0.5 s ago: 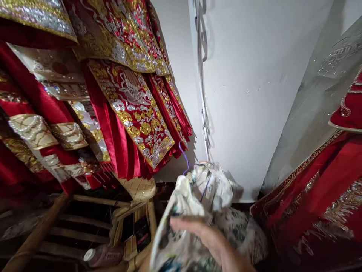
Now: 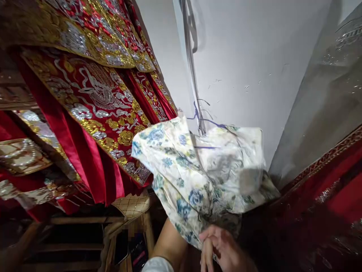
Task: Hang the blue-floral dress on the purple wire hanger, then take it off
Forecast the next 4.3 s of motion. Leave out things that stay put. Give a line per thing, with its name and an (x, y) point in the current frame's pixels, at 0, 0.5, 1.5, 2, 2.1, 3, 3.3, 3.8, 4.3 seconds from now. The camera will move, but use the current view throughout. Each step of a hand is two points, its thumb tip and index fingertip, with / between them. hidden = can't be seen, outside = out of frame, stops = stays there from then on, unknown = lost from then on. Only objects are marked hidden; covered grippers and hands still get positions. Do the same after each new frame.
blue-floral dress: (201, 174) (196, 178) (214, 176) (210, 177) (209, 182) (220, 186) (225, 212) (227, 253) (212, 203)
right hand: (218, 234)/(199, 241) (206, 203)/(208, 215) (207, 154)/(206, 162) (212, 160)/(213, 168) (211, 158)/(211, 166) (218, 215)/(221, 229) (221, 234)/(235, 254) (218, 197)/(219, 212) (219, 160)/(212, 144)

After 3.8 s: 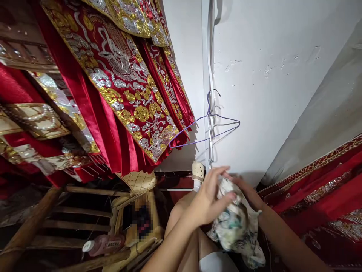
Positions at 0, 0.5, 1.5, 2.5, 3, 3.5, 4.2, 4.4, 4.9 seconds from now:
blue-floral dress: (235, 223) (218, 185) (214, 178) (220, 164) (218, 167) (216, 169) (198, 219) (179, 220) (216, 155)
purple wire hanger: (207, 128) (207, 128) (235, 133) (218, 126) (215, 125) (212, 123) (159, 171) (172, 177) (226, 116)
left hand: (238, 197)/(234, 170) (191, 191)/(185, 198) (178, 144)/(183, 144) (187, 135)/(187, 135) unknown
right hand: (228, 178)/(227, 192) (228, 147)/(221, 131) (248, 159)/(240, 156) (258, 134)/(259, 127) unknown

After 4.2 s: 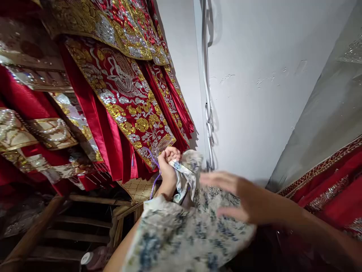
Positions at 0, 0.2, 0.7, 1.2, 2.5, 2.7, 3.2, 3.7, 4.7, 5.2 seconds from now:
blue-floral dress: (195, 227) (176, 227) (213, 162) (211, 176) (216, 180) (215, 180) (225, 163) (223, 153) (205, 163) (216, 153)
purple wire hanger: (158, 178) (171, 183) (223, 123) (212, 133) stops
left hand: (166, 149)/(176, 155) (189, 149)/(198, 154) (192, 173)/(197, 170) (205, 207)/(201, 194) (213, 221)/(209, 208) (206, 223)/(198, 207) (223, 199)/(223, 195) (219, 181)/(221, 186) (207, 201)/(209, 204) (210, 139)/(213, 141)
right hand: (219, 218)/(200, 184) (217, 188)/(206, 161) (242, 144)/(247, 122) (225, 210)/(222, 201) (233, 210)/(239, 231) (237, 212)/(245, 232) (223, 187)/(224, 201) (223, 160)/(225, 169) (213, 152)/(218, 162) (215, 144)/(216, 154)

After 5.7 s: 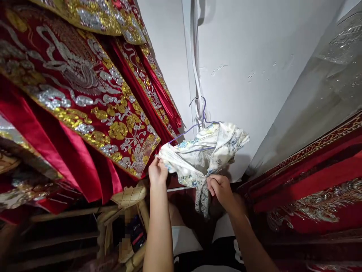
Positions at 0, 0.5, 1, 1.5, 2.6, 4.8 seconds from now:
blue-floral dress: (206, 160) (217, 167) (211, 206) (208, 212) (202, 174) (180, 210)
purple wire hanger: (201, 134) (201, 134) (201, 134) (201, 134) (217, 136) hidden
left hand: (159, 155)/(159, 151) (180, 172)/(180, 167) (202, 183)/(205, 188) (198, 196)/(200, 181) (181, 153)/(179, 157) unknown
right hand: (209, 181)/(212, 193) (221, 190)/(224, 203) (212, 183)/(207, 189) (202, 198)/(200, 196) (225, 159)/(223, 161) (226, 233)/(208, 194)

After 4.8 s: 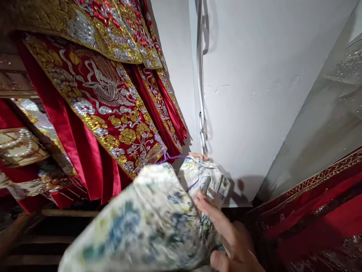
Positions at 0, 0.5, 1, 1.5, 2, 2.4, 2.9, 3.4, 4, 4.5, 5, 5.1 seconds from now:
blue-floral dress: (170, 219) (199, 196) (195, 180) (208, 172) (205, 168) (199, 169) (201, 168) (202, 169) (207, 179) (203, 181) (198, 176) (199, 169)
right hand: (215, 256)/(201, 207) (221, 214)/(213, 214) (207, 202)/(208, 213) (205, 207)/(205, 218) (211, 184)/(211, 188) (204, 173)/(207, 180) (204, 175)/(207, 180) (205, 197)/(208, 204) (204, 145)/(203, 151) (208, 158)/(207, 165) (204, 161)/(204, 168) (208, 168)/(210, 177)

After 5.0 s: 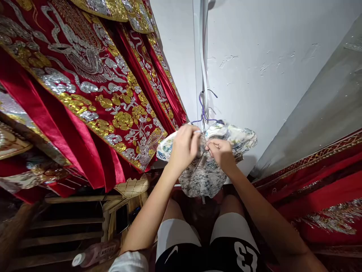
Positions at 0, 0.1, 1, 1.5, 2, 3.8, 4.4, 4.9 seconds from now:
blue-floral dress: (204, 162) (203, 155) (218, 191) (213, 209) (203, 187) (206, 174) (213, 157) (173, 217)
purple wire hanger: (204, 125) (204, 125) (204, 125) (204, 125) (204, 125) (204, 125) (175, 133) (169, 194)
left hand: (195, 133)/(197, 135) (161, 127)/(164, 129) (228, 200)/(229, 204) (202, 185)/(207, 193) (179, 182)/(171, 189) (155, 153)/(173, 145) (172, 148)/(173, 153) (189, 158)/(189, 167)
right hand: (208, 146)/(208, 154) (211, 153)/(214, 162) unknown

